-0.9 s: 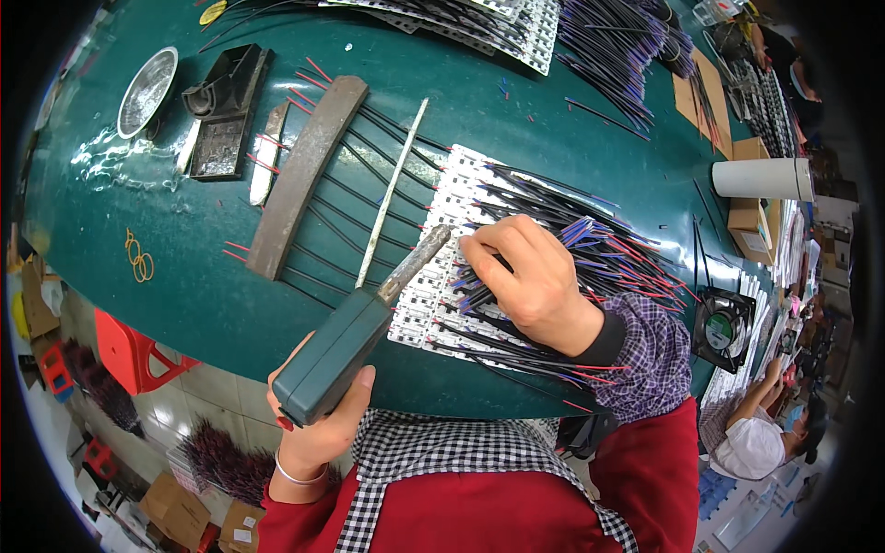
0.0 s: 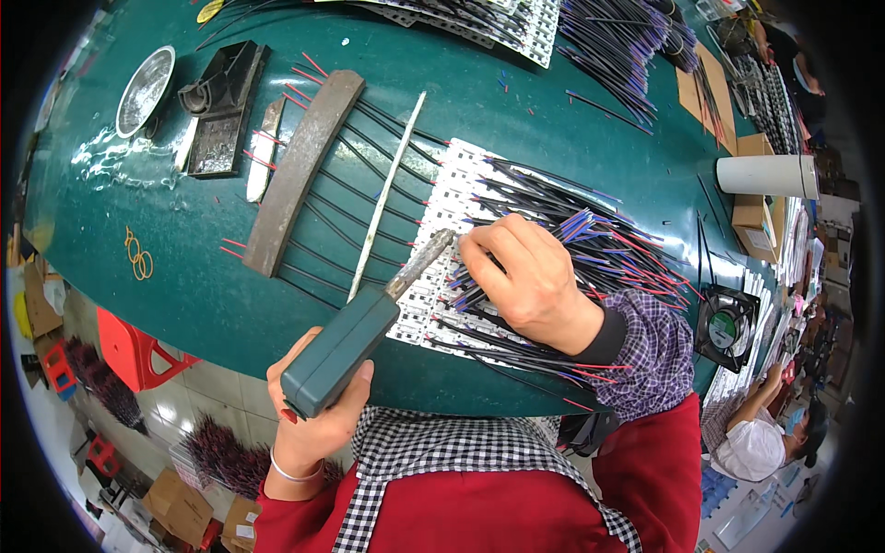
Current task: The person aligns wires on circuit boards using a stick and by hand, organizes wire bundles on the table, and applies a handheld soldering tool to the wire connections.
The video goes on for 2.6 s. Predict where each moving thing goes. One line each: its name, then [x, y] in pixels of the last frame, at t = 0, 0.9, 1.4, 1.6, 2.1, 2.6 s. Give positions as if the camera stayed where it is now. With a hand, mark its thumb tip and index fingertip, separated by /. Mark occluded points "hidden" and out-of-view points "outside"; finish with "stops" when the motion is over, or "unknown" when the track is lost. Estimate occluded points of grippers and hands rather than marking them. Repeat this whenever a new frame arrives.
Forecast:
dark green soldering gun: [359, 328] [357, 335] [344, 346] [305, 360] [318, 347] [349, 351]
bunch of black wires with blue tips: [568, 228] [564, 228] [566, 232] [565, 232] [571, 246] [562, 254]
left hand: [364, 368]/[357, 351] [362, 373]/[353, 356] [353, 386]/[343, 368] [332, 402]/[307, 362] [341, 392]/[321, 356] [361, 386]/[352, 365]
right hand: [483, 272]/[475, 244] [482, 272]/[473, 248] [476, 281]/[469, 251] [478, 279]/[473, 250] [488, 283]/[464, 247] [482, 292]/[464, 259]

